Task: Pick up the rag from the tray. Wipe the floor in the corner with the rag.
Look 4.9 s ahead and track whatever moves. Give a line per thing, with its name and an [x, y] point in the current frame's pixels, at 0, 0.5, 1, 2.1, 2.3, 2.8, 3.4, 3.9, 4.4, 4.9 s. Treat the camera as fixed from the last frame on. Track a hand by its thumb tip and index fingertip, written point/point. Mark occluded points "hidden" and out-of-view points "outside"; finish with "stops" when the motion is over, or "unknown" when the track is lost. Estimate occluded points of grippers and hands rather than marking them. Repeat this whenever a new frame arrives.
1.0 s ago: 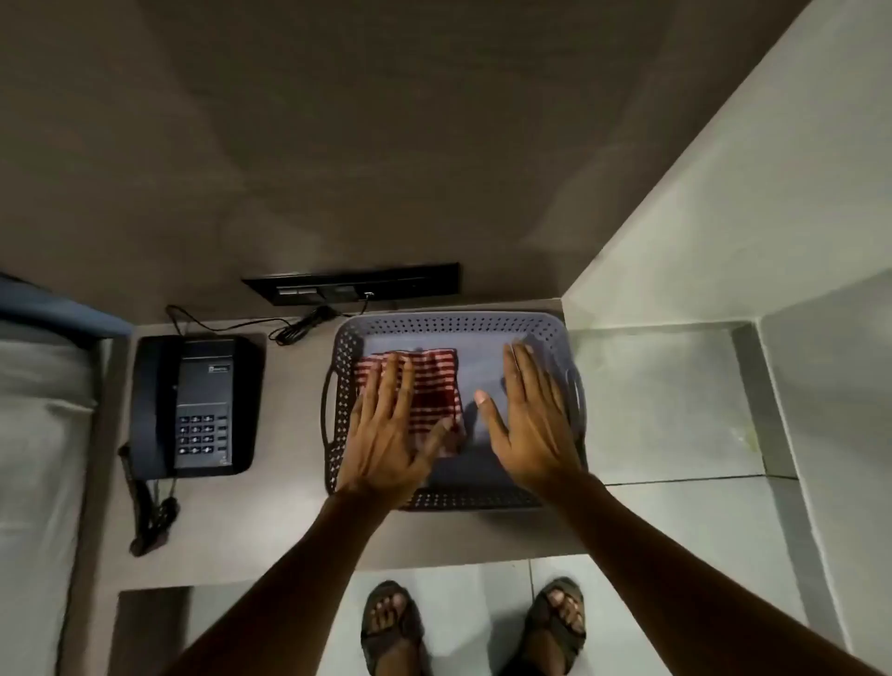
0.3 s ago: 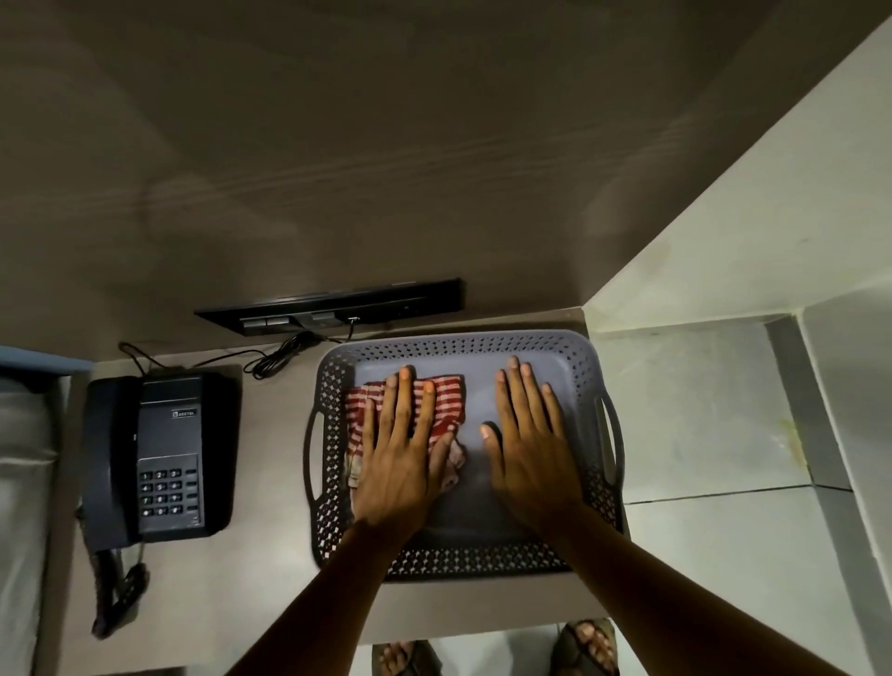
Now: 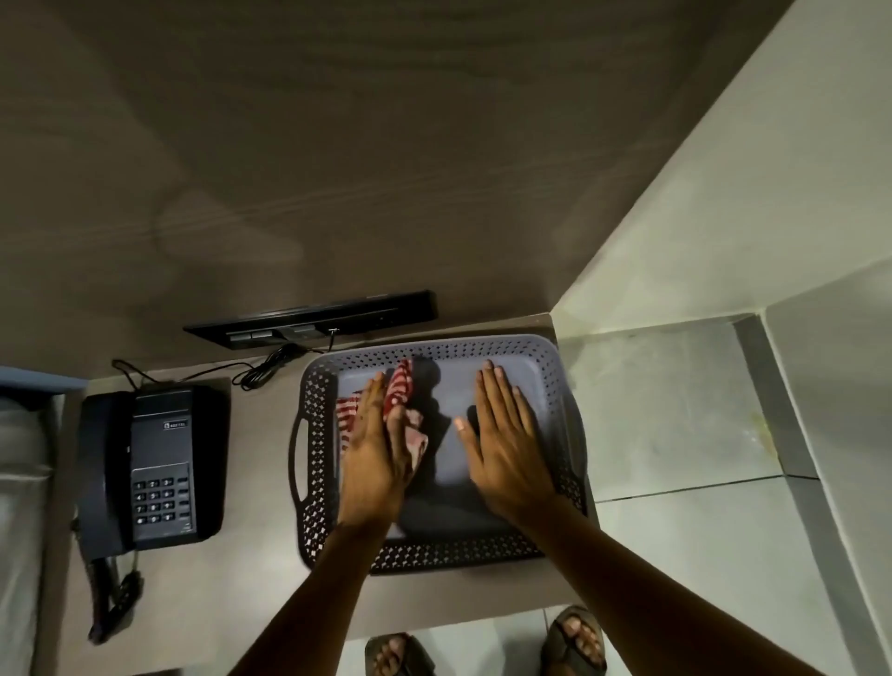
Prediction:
red and white striped rag: [387, 422] [615, 399] outside [744, 446] [749, 437] [751, 445] [745, 431] [754, 444] stops
left hand: [406, 410]/[383, 376] [606, 402]/[577, 342] outside [766, 460]/[763, 437] [780, 452]/[768, 423] [779, 467]/[769, 431] [777, 449]/[762, 415] [777, 465]/[770, 438] [769, 474]/[772, 451] [756, 475]/[764, 458]
right hand: [466, 421]/[488, 381] [710, 478]/[726, 410] outside [742, 516]/[776, 496] [744, 516]/[776, 496] [736, 514]/[782, 501] [730, 511]/[784, 498] [733, 513]/[781, 500] stops

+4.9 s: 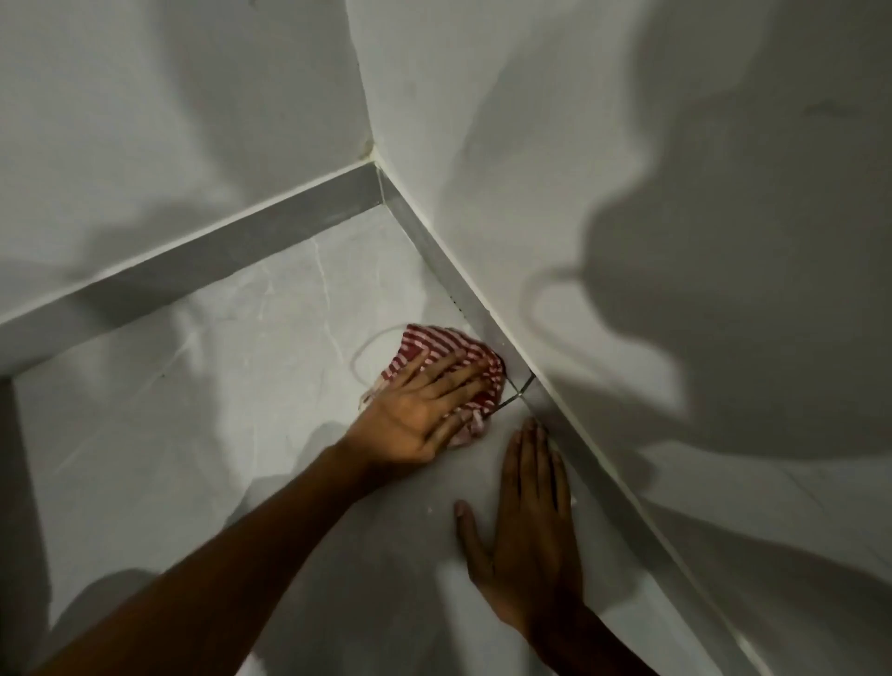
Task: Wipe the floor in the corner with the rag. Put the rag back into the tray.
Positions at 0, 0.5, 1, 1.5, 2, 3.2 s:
red and white striped rag: [440, 376] [436, 366] [417, 335] [452, 379] [365, 495] hidden
left hand: [460, 414]/[476, 380] [461, 394]/[475, 359] [454, 345]/[453, 309] [484, 406]/[497, 371] [340, 460]/[389, 457] unknown
right hand: [465, 499]/[527, 434] [462, 501]/[525, 434] [463, 502]/[524, 435] [479, 500]/[523, 435] [476, 621]/[558, 466] unknown

